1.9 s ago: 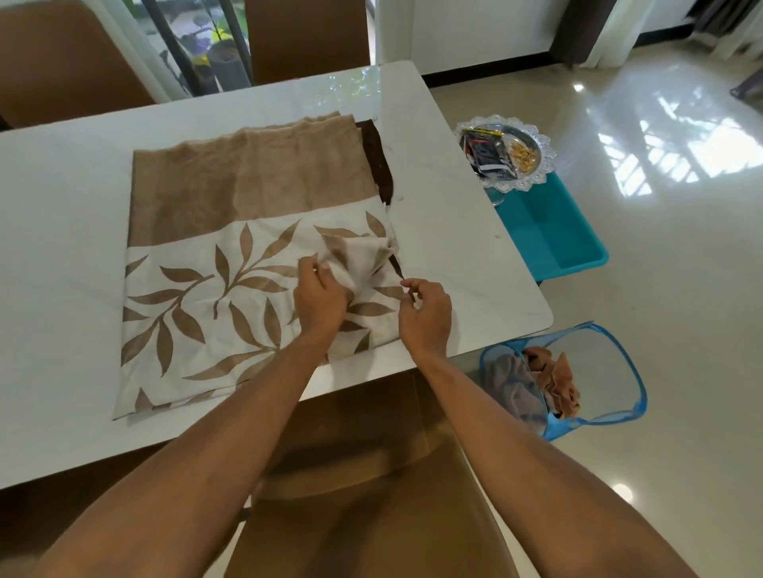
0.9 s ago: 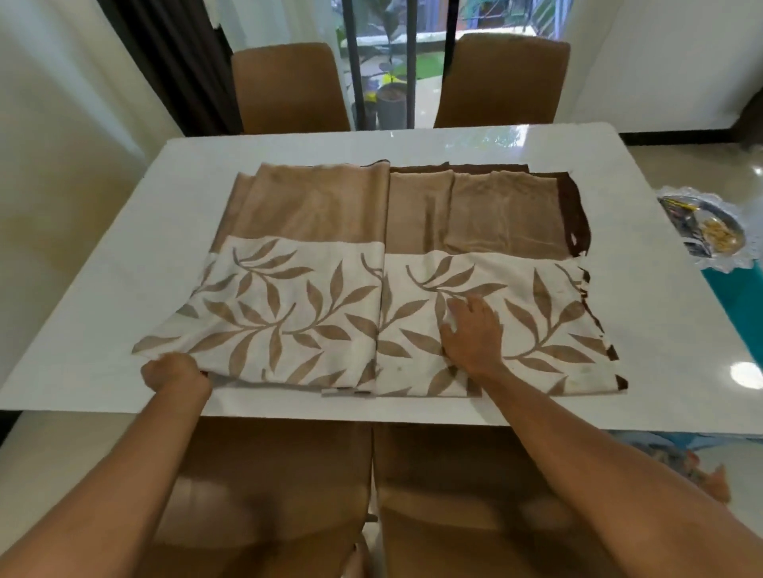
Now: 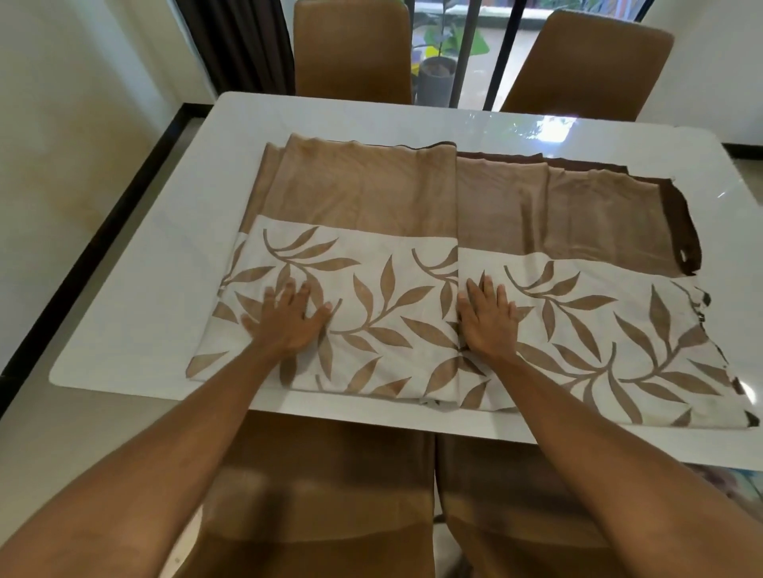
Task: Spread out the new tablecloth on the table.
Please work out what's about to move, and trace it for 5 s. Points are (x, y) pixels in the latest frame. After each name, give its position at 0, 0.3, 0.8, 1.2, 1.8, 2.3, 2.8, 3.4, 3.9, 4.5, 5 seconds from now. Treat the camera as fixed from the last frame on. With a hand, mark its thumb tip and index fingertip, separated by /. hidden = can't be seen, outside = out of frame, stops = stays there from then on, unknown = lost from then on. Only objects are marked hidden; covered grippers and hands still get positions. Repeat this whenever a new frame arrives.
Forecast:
brown and cream leaf-patterned tablecloth: (459, 274) (452, 270) (451, 271) (442, 268) (422, 263) (444, 278) (392, 255) (311, 250) (292, 264) (253, 268) (264, 277)
left hand: (328, 302)/(305, 280) (274, 315)/(243, 287) (403, 297)/(380, 272) (338, 286)/(312, 266) (281, 338)/(242, 322) (320, 364)/(285, 345) (370, 267)/(350, 240) (302, 280)/(256, 282) (253, 295)/(218, 275) (213, 325)/(168, 316) (221, 378)/(177, 357)
right hand: (465, 296)/(472, 280) (472, 297)/(480, 278) (463, 300)/(466, 281) (481, 297)/(491, 275) (432, 285)/(445, 249) (457, 316)/(470, 289) (429, 219)/(452, 196) (319, 205)/(325, 195) (276, 250)/(290, 219) (217, 271)/(220, 236) (285, 325)/(297, 298)

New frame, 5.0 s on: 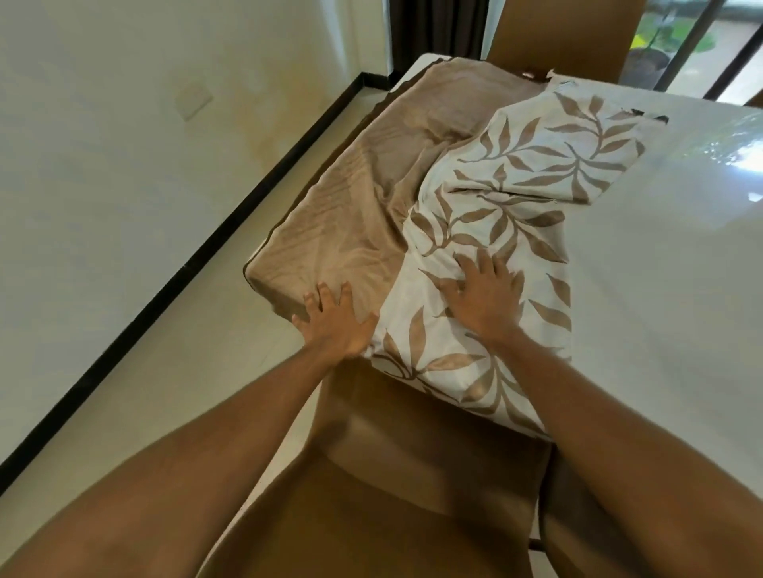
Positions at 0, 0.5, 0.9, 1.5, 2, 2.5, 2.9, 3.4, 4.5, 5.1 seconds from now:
brown and cream leaf-patterned tablecloth: (441, 226) (431, 215) (415, 198) (394, 191) (433, 195) (458, 152) (455, 150) (430, 149) (399, 176) (391, 175)
left hand: (376, 309)/(343, 278) (341, 270)/(335, 248) (328, 235)/(336, 207) (330, 178)/(327, 180) (452, 117)/(466, 110) (466, 74)/(477, 62) (469, 74)/(482, 60) (387, 139)/(401, 136) (295, 202)/(303, 211) (264, 240)/(262, 245)
right hand: (446, 280)/(460, 258) (417, 237)/(435, 226) (350, 197)/(378, 186) (355, 161)/(370, 162) (490, 119)/(515, 124) (493, 83)/(527, 85) (489, 79)/(516, 85) (372, 155)/(404, 160) (325, 229)/(352, 224) (294, 231)/(314, 224)

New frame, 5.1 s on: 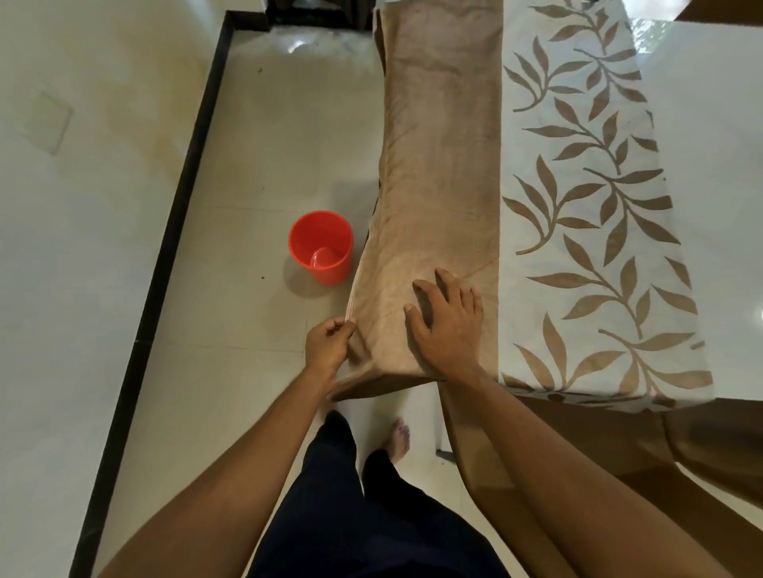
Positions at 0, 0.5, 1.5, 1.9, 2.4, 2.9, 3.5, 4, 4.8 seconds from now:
brown and cream leaf-patterned tablecloth: (513, 209) (497, 210) (481, 224) (484, 224) (488, 219) (493, 210) (501, 228) (495, 245) (551, 232)
left hand: (354, 320)/(356, 328) (342, 308)/(339, 308) (353, 351)/(351, 338) (355, 335)/(354, 334) (347, 335)/(350, 336) (327, 338)/(334, 345) (350, 356)/(346, 339) (402, 322)/(400, 311) (475, 264)/(485, 261)
right hand: (410, 305)/(419, 284) (367, 311)/(372, 300) (351, 321)/(352, 333) (347, 319)/(348, 334) (366, 313)/(364, 331) (456, 284)/(439, 291) (463, 351)/(462, 303) (486, 341)/(451, 328) outside/(755, 204)

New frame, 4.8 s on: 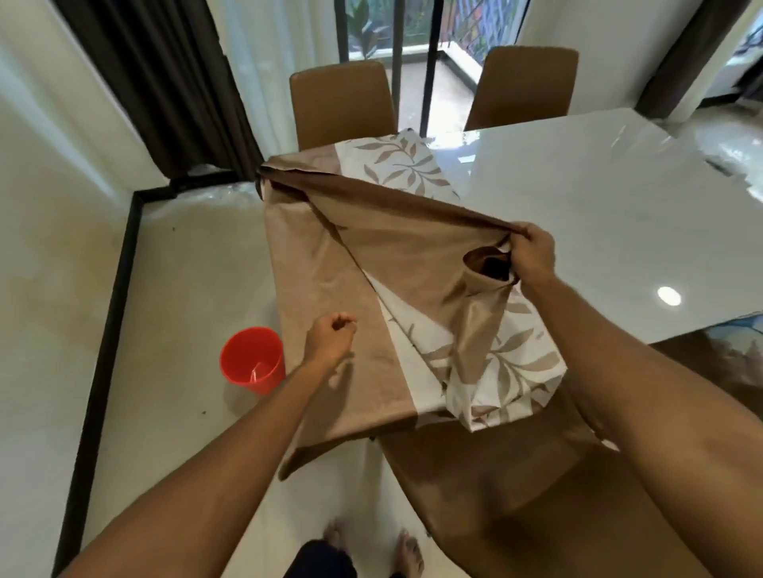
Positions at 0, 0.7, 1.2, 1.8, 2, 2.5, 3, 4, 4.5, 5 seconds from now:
brown and cream leaf-patterned tablecloth: (399, 286) (376, 248) (373, 228) (391, 225) (402, 231) (412, 237) (431, 233) (437, 223) (446, 227) (469, 222)
left hand: (352, 326)/(359, 321) (301, 210)/(301, 208) (304, 184)/(289, 176) (375, 168)/(366, 159) (375, 168)/(365, 158) (400, 173)/(397, 151) (451, 165)/(439, 153) (449, 165)/(429, 152) (466, 167)/(458, 152) (479, 161)/(458, 141)
right hand: (518, 246)/(502, 232) (327, 192)/(336, 175) (413, 139)/(415, 137) (397, 171)/(397, 164) (458, 162)/(459, 160) (466, 184)/(468, 169) (505, 155)/(509, 149) (512, 150)/(509, 149) (514, 157)/(519, 176) (579, 141)/(592, 128)

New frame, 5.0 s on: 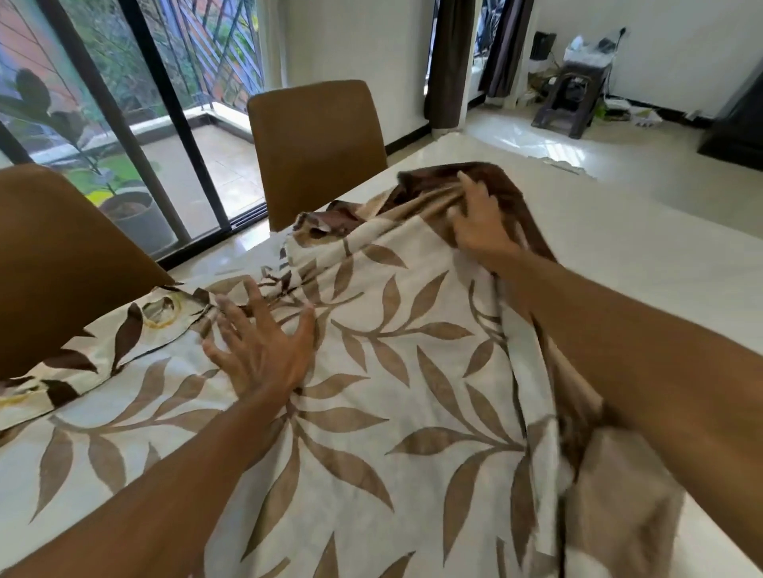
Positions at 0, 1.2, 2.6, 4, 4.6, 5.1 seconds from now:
brown and cream leaf-patterned tablecloth: (352, 423) (438, 483) (376, 542) outside outside outside
left hand: (313, 307)/(251, 280) (567, 496)/(518, 423) outside/(135, 568) outside outside outside
right hand: (455, 209)/(459, 183) (727, 524)/(700, 495) (405, 483)/(443, 412) outside (357, 464)/(365, 391) outside/(144, 529)

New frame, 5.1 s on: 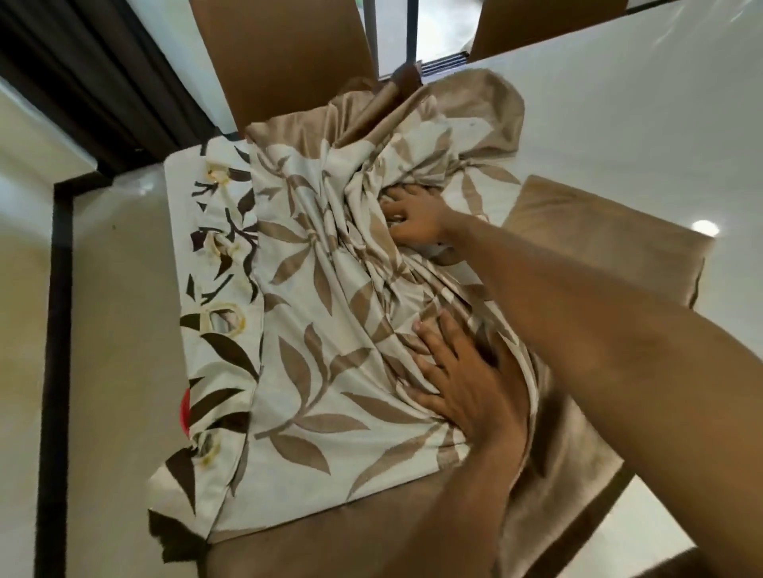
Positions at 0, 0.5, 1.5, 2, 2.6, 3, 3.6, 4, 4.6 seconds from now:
brown and cream leaf-patterned tablecloth: (393, 310) (439, 349) (373, 276) (355, 279) (415, 354) (441, 368) (438, 378) (437, 364) (441, 341)
left hand: (495, 334)/(447, 311) (389, 323)/(393, 306) (266, 149)/(244, 136) (287, 253)/(278, 225) (376, 493)/(352, 434) (396, 529)/(353, 465) (436, 549)/(419, 491) (442, 532)/(432, 537) (363, 362)/(357, 335)
right hand: (377, 230)/(370, 210) (494, 266)/(513, 231) (364, 124)/(392, 103) (408, 240)/(419, 230) (504, 415)/(516, 373) (576, 457)/(597, 400) (572, 415)/(584, 361) (633, 412)/(627, 384) (461, 315)/(472, 288)

